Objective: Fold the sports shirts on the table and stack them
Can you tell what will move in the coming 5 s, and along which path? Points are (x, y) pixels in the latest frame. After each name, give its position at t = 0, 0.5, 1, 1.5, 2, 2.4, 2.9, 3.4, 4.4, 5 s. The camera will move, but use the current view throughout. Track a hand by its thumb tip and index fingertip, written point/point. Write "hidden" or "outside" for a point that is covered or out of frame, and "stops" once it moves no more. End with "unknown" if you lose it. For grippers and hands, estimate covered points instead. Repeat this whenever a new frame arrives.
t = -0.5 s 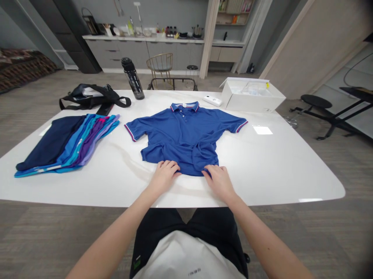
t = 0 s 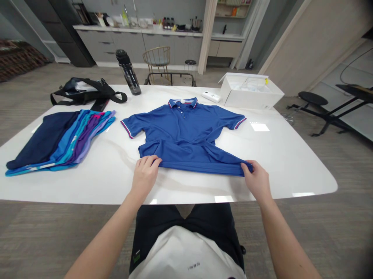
blue polo shirt with striped trim: (184, 136) (184, 132) (182, 145) (182, 147) (182, 148) (184, 149) (185, 148) (185, 147) (184, 145) (182, 138)
left hand: (155, 167)/(162, 162) (125, 133)/(137, 129) (150, 185)/(153, 178) (151, 184)/(153, 180) (154, 180)/(158, 169) (157, 191)/(160, 175) (162, 140)/(158, 130) unknown
right hand: (243, 163)/(244, 163) (260, 156)/(260, 149) (236, 176)/(236, 172) (242, 181)/(242, 180) (231, 181)/(230, 181) (230, 187)/(233, 187) (210, 142)/(210, 141) unknown

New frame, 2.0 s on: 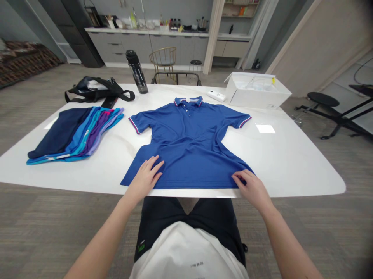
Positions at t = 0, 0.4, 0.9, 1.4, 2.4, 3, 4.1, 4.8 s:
blue polo shirt with striped trim: (188, 143) (189, 145) (190, 144) (189, 143) (188, 142) (187, 136) (188, 141) (186, 139)
left hand: (160, 173)/(164, 163) (162, 184)/(166, 168) (168, 136)/(165, 126) unknown
right hand: (235, 177)/(234, 177) (233, 183)/(237, 184) (215, 139)/(215, 138) unknown

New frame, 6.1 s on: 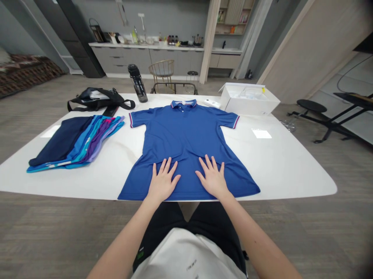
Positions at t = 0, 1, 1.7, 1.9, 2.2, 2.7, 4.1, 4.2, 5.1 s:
blue polo shirt with striped trim: (185, 147) (185, 152) (186, 151) (185, 151) (187, 149) (190, 149) (185, 146) (185, 145) (181, 139)
left hand: (179, 175)/(177, 162) (160, 178)/(157, 165) (153, 185)/(149, 172) (157, 181)/(151, 168) (169, 157)/(168, 149) (173, 158)/(171, 147) (157, 116)/(150, 113) (160, 114)/(155, 111) (175, 111)/(174, 107)
right hand: (197, 171)/(200, 158) (220, 180)/(223, 168) (230, 187)/(240, 176) (229, 180)/(237, 170) (215, 157)/(215, 151) (217, 164)/(216, 153) (211, 114)/(215, 113) (203, 113)/(206, 111) (188, 107)/(191, 105)

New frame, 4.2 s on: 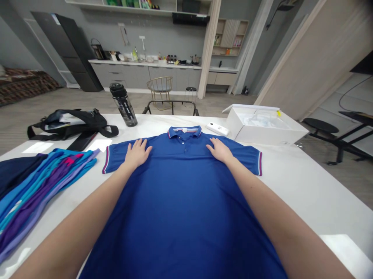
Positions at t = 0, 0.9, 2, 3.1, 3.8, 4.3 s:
blue polo shirt with striped trim: (184, 194) (179, 181) (182, 202) (182, 231) (184, 237) (184, 232)
left hand: (150, 147)/(144, 140) (171, 141)/(170, 134) (184, 180)/(181, 167) outside outside outside
right hand: (208, 145)/(211, 140) (188, 135)/(192, 131) (195, 173)/(196, 163) outside/(229, 267) outside outside

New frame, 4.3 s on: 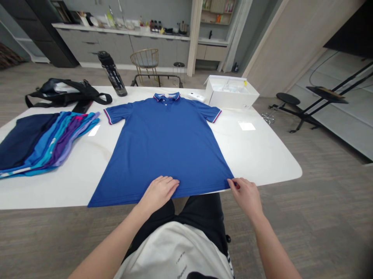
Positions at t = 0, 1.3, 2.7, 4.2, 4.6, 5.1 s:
blue polo shirt with striped trim: (166, 145) (171, 135) (169, 127) (164, 138) (161, 146) (157, 148)
left hand: (177, 186)/(179, 185) (181, 119)/(183, 116) (169, 88)/(173, 96) (166, 111)/(168, 110) (178, 126)/(182, 124) (197, 145)/(201, 144)
right hand: (229, 180)/(230, 183) (209, 116)/(210, 116) (168, 84)/(169, 86) (179, 108)/(179, 109) (185, 130)/(186, 129) (206, 150)/(205, 152)

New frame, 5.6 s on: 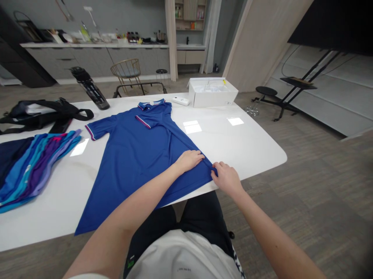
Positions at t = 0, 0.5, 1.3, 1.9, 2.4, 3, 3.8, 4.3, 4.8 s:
blue polo shirt with striped trim: (146, 155) (143, 158) (136, 160) (138, 159) (139, 158) (139, 156) (149, 152) stops
left hand: (201, 159)/(203, 158) (185, 155)/(188, 155) (166, 182)/(174, 177) (156, 206)/(163, 202) (158, 209)/(164, 204) (157, 173)/(160, 174) (141, 114)/(138, 113) (137, 106)/(136, 106) (135, 112)/(134, 106)
right hand: (214, 169)/(213, 168) (202, 175)/(198, 169) (197, 185)/(193, 181) (196, 194)/(190, 194) (195, 197)/(192, 198) (181, 164)/(181, 165) (157, 126)/(159, 126) (152, 121)/(152, 122) (155, 128)/(157, 123)

